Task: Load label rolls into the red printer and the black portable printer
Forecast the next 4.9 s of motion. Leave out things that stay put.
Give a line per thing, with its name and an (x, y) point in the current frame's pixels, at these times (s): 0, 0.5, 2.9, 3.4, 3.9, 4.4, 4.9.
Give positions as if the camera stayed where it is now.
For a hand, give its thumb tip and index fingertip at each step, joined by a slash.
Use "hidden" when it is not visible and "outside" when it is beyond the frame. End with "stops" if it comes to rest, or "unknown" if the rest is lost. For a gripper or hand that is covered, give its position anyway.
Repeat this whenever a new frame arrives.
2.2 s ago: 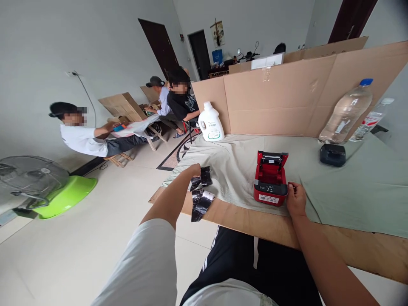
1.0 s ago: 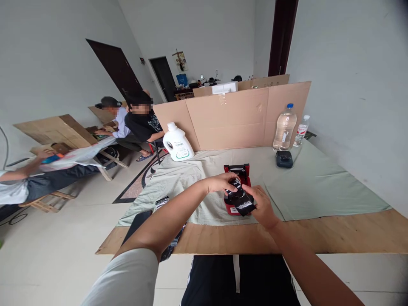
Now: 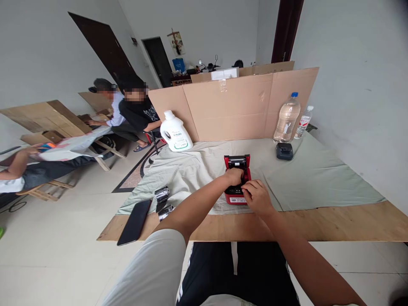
red label printer: (237, 183) (238, 184) (190, 151) stops
black portable printer: (284, 151) (284, 151) (284, 151) (284, 151) (285, 153) (243, 180) (234, 187)
left hand: (240, 183)/(242, 179) (229, 164)/(234, 160) (183, 150)/(184, 146) (186, 157)/(182, 159) (231, 182)/(229, 175) (229, 189)/(230, 181) (224, 184)/(225, 173)
right hand: (244, 188)/(241, 189) (238, 195)/(239, 185) (187, 156)/(193, 146) (227, 154)/(231, 147) (277, 158)/(287, 151) (241, 188)/(247, 174) (229, 198)/(232, 184)

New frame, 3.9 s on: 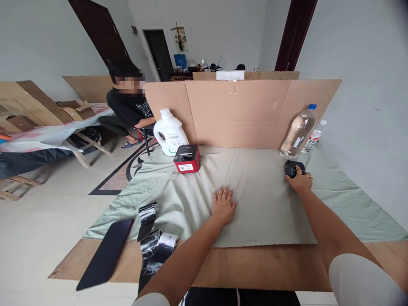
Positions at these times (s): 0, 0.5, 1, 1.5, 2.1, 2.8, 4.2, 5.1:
black portable printer: (294, 169) (250, 200) (239, 210) (240, 208) (240, 208) (239, 207) stops
black label roll: hidden hidden hidden hidden hidden hidden (240, 205) (156, 249)
left hand: (234, 201)/(231, 190) (232, 210)/(234, 200) (226, 204)/(229, 190) (230, 205)/(235, 190) (229, 203)/(234, 188) (228, 205)/(231, 194) (239, 206)/(242, 200) (166, 232)/(177, 218)
right hand: (286, 175)/(297, 167) (248, 211)/(256, 194) (234, 224)/(238, 207) (232, 222)/(238, 208) (232, 222)/(239, 209) (236, 210)/(240, 192) (253, 203)/(249, 198) (252, 203)/(249, 199)

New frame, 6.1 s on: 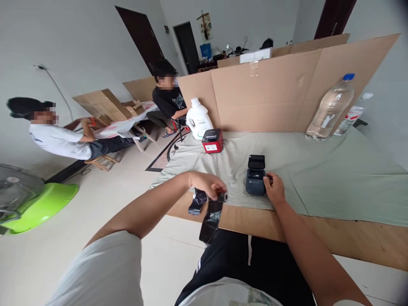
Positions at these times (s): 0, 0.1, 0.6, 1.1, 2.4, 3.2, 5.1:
red label printer: (212, 141) (212, 141) (212, 141) (212, 141) (212, 141) (212, 141) (242, 158)
black portable printer: (256, 178) (257, 178) (256, 179) (257, 178) (256, 181) (301, 151) (321, 148)
black label roll: (214, 212) (241, 198) (262, 177) (259, 175) hidden hidden hidden
left hand: (215, 201)/(225, 197) (238, 189)/(246, 184) (255, 177)/(258, 172) (256, 163)/(258, 164) (245, 175)/(253, 172) (256, 188)/(259, 182) (233, 159)/(232, 153)
right hand: (265, 177)/(266, 175) (262, 178)/(266, 174) (260, 180)/(266, 173) (264, 182)/(260, 179) (265, 180)/(261, 173) (294, 156)/(317, 150) (249, 165)/(249, 156)

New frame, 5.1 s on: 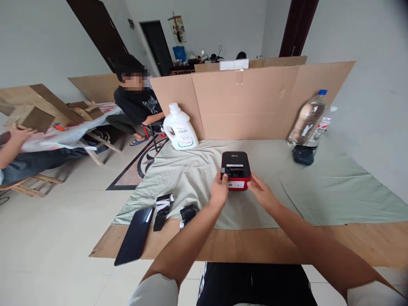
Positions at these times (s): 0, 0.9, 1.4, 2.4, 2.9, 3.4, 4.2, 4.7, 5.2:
red label printer: (235, 171) (257, 193) (258, 192) (261, 194) (259, 194) (259, 195) (260, 194) (261, 194) (265, 192)
black label roll: hidden hidden (256, 192) (259, 188) (196, 197) (189, 200) (181, 202) stops
black label roll: (163, 209) (163, 209) (163, 209) (163, 209) (163, 209) (168, 205) (176, 200) (193, 197) (264, 196)
left hand: (226, 173)/(224, 166) (242, 195)/(246, 181) (243, 195)/(240, 171) (258, 188)/(259, 182) (198, 190)/(201, 183) unknown
right hand: (247, 181)/(244, 170) (264, 207)/(260, 198) (264, 207)/(261, 198) (270, 206)/(274, 191) (269, 206)/(272, 191) (269, 206)/(273, 192) (268, 205)/(273, 192) (269, 205)/(272, 192) (267, 208)/(268, 198)

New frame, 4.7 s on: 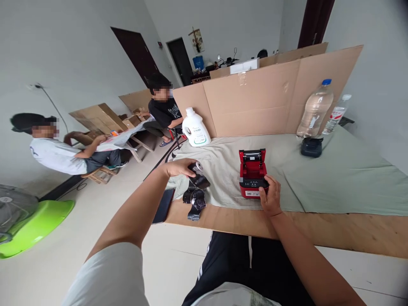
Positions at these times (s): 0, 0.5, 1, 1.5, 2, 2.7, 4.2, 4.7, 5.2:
red label printer: (253, 177) (253, 175) (251, 175) (253, 175) (253, 176) (254, 178) (257, 167) (211, 146) (206, 148)
black label roll: (198, 176) (259, 179) (257, 175) (257, 174) (257, 174) hidden hidden hidden hidden
left hand: (199, 178)/(200, 171) (257, 177)/(259, 169) (252, 175)/(256, 168) (256, 177)/(256, 173) (249, 152)/(249, 147) (244, 181)/(248, 173) (243, 185)/(244, 179) unknown
right hand: (261, 187)/(265, 176) (260, 190)/(260, 181) (263, 190)/(259, 183) (262, 189)/(258, 185) (263, 190)/(259, 187) (252, 190)/(266, 175) (246, 160)/(252, 151) (200, 145)/(211, 135) (208, 146)/(216, 135)

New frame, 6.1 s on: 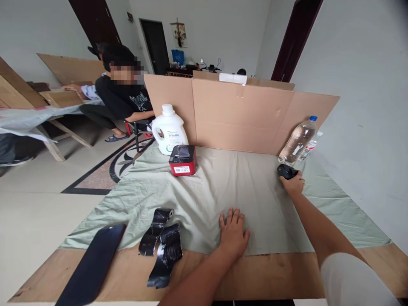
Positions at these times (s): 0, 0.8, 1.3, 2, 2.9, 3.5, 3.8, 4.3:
black portable printer: (287, 173) (244, 213) (243, 212) (243, 212) (243, 212) (242, 211) (242, 214) (243, 209)
left hand: (246, 229)/(245, 216) (232, 211)/(235, 202) (229, 211)/(232, 203) (234, 211)/(236, 196) (233, 212)/(236, 197) (233, 212)/(235, 196) (233, 211)/(236, 196) (233, 212)/(234, 199)
right hand: (280, 178)/(300, 173) (245, 233)/(253, 214) (247, 215)/(247, 213) (247, 215)/(252, 201) (248, 217)/(253, 200) (249, 210)/(248, 200) (241, 210)/(242, 206) (250, 198)/(247, 190)

